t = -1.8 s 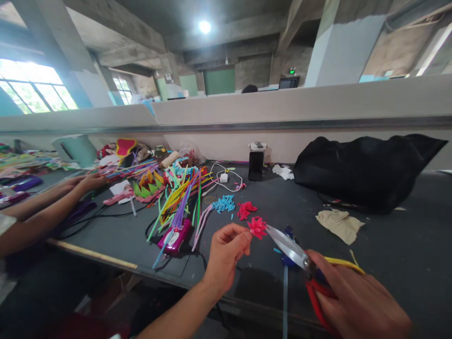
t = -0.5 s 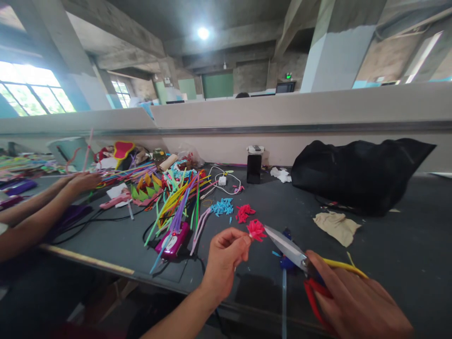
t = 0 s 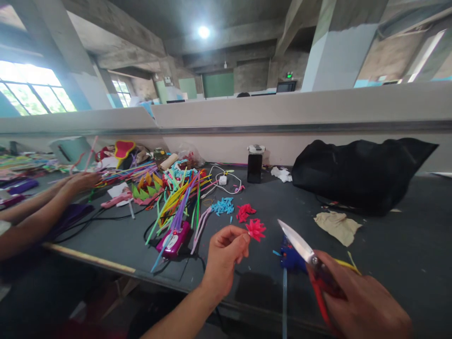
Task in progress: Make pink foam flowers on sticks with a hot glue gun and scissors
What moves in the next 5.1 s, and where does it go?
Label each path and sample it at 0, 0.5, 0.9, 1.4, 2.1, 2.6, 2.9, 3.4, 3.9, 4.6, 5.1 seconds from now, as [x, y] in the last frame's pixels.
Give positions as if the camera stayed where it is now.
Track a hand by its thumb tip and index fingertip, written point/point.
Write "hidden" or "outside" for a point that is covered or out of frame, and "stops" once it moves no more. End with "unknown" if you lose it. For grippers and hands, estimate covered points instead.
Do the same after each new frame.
scissors with red and yellow handles: [316, 265] [307, 274] [308, 271] [309, 280] [304, 285] [303, 283] [305, 283] [313, 281] [310, 278] [314, 272] [315, 265]
pink flower on a wooden stick: [254, 231] [255, 230] [257, 233] [256, 232] [256, 233] [258, 235] [258, 236] [255, 231] [254, 230] [249, 229] [244, 224]
left hand: [250, 235]/[247, 242] [249, 236]/[249, 238] [248, 240]/[255, 241] [246, 238]/[254, 234] [245, 237]/[251, 234] [247, 239]/[253, 237] [248, 239]/[254, 237] [246, 237]/[250, 233] [244, 235]/[248, 233] [244, 235]/[243, 232] [244, 230]/[240, 233]
right hand: [321, 276]/[318, 255] [311, 279]/[305, 264] [317, 280]/[308, 261] [307, 286]/[306, 269] [301, 295]/[300, 274] [302, 292]/[300, 275] [303, 292]/[301, 275] [308, 286]/[307, 272] [308, 284]/[306, 268] [310, 277]/[311, 259] [305, 269]/[307, 257]

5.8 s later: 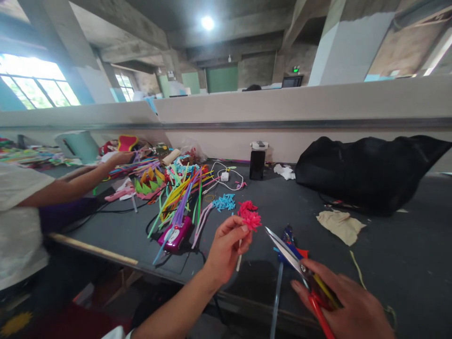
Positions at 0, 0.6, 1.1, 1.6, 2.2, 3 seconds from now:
scissors with red and yellow handles: [305, 274] [303, 274] [303, 275] [305, 276] [333, 254] [344, 264]
pink flower on a wooden stick: [249, 222] [252, 225] [253, 227] [253, 227] [243, 230] outside
left hand: [249, 227]/[245, 229] [249, 230]/[245, 231] [249, 231]/[246, 233] [250, 231]/[245, 233] [244, 236]/[244, 238] outside
right hand: [304, 282]/[303, 264] [302, 282]/[301, 267] [302, 284]/[302, 267] [304, 284]/[301, 267] [331, 262]/[333, 249] outside

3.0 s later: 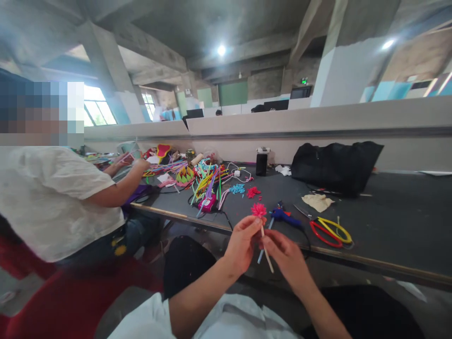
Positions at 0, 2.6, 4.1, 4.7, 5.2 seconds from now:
pink flower on a wooden stick: [261, 218] [270, 177] stops
light pink pipe cleaner: [223, 198] hidden [255, 195] [254, 205] [258, 204]
left hand: [262, 220]/[261, 222] [228, 187]/[227, 189] [265, 181]/[261, 186] [268, 186]/[265, 193] [274, 190]/[270, 196]

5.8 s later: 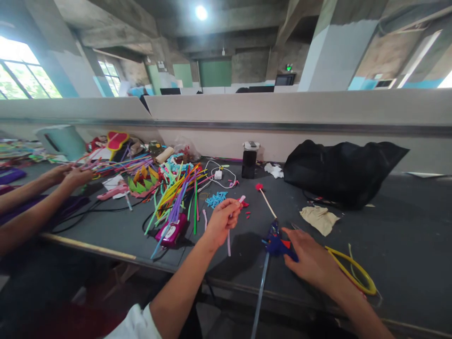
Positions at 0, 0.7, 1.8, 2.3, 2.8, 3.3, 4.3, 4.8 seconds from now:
blue hot glue gun: [278, 246] [323, 220] [297, 236] stops
light pink pipe cleaner: [230, 226] [231, 226] [241, 228] stops
left hand: [242, 205]/[238, 209] [243, 203]/[240, 208] [255, 213]/[254, 219] stops
right hand: [290, 253]/[283, 231] [322, 236]/[313, 221] [285, 243]/[282, 243] [286, 245]/[287, 246] [286, 244]/[288, 250] [287, 246]/[290, 252] [288, 247]/[293, 262] [289, 247]/[294, 261]

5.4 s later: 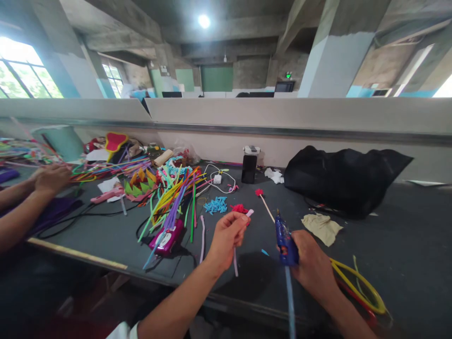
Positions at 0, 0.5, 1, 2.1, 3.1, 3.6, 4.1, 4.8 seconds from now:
blue hot glue gun: [286, 245] [271, 253] [267, 261] stops
light pink pipe cleaner: [235, 241] [221, 234] [219, 233] [234, 238] [239, 237] [240, 237] [240, 237] [239, 242]
left hand: [248, 217]/[247, 224] [229, 209]/[227, 214] [227, 207]/[225, 211] [249, 216]/[245, 222] [256, 222]/[255, 227] stops
right hand: [287, 251]/[286, 244] [277, 261]/[271, 248] [269, 234]/[267, 231] [272, 213]/[270, 210] [263, 219]/[264, 218] [264, 218]/[264, 218] [263, 219]/[263, 219] [267, 216]/[264, 209]

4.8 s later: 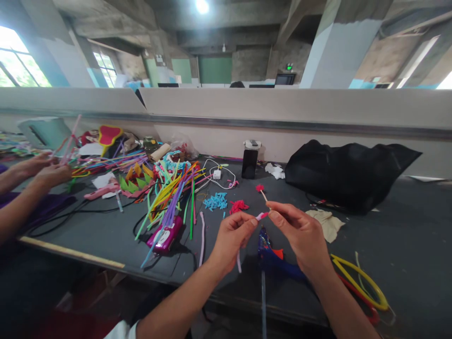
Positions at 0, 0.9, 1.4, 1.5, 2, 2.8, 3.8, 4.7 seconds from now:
blue hot glue gun: [270, 258] [270, 258] [270, 258] [270, 258] [270, 258] [272, 260] [298, 230] [297, 231]
light pink pipe cleaner: [241, 240] [245, 249] [244, 249] [244, 249] [244, 248] [236, 240] [239, 245] [239, 246]
small red petal piece: [265, 216] [265, 217] [264, 218] [265, 218] [259, 212] [242, 201] [252, 206] [253, 206]
left hand: [259, 220]/[256, 226] [260, 224]/[260, 230] [262, 225]/[257, 230] [261, 225]/[258, 230] [258, 221]/[257, 226] [243, 211]/[244, 212] [252, 215]/[251, 221] [252, 216]/[253, 222]
right hand: [270, 214]/[267, 206] [270, 214]/[267, 216] [270, 215]/[268, 217] [270, 214]/[269, 217] [282, 209]/[277, 200] [284, 273]/[273, 257] [290, 239]/[282, 242] [286, 242]/[282, 245]

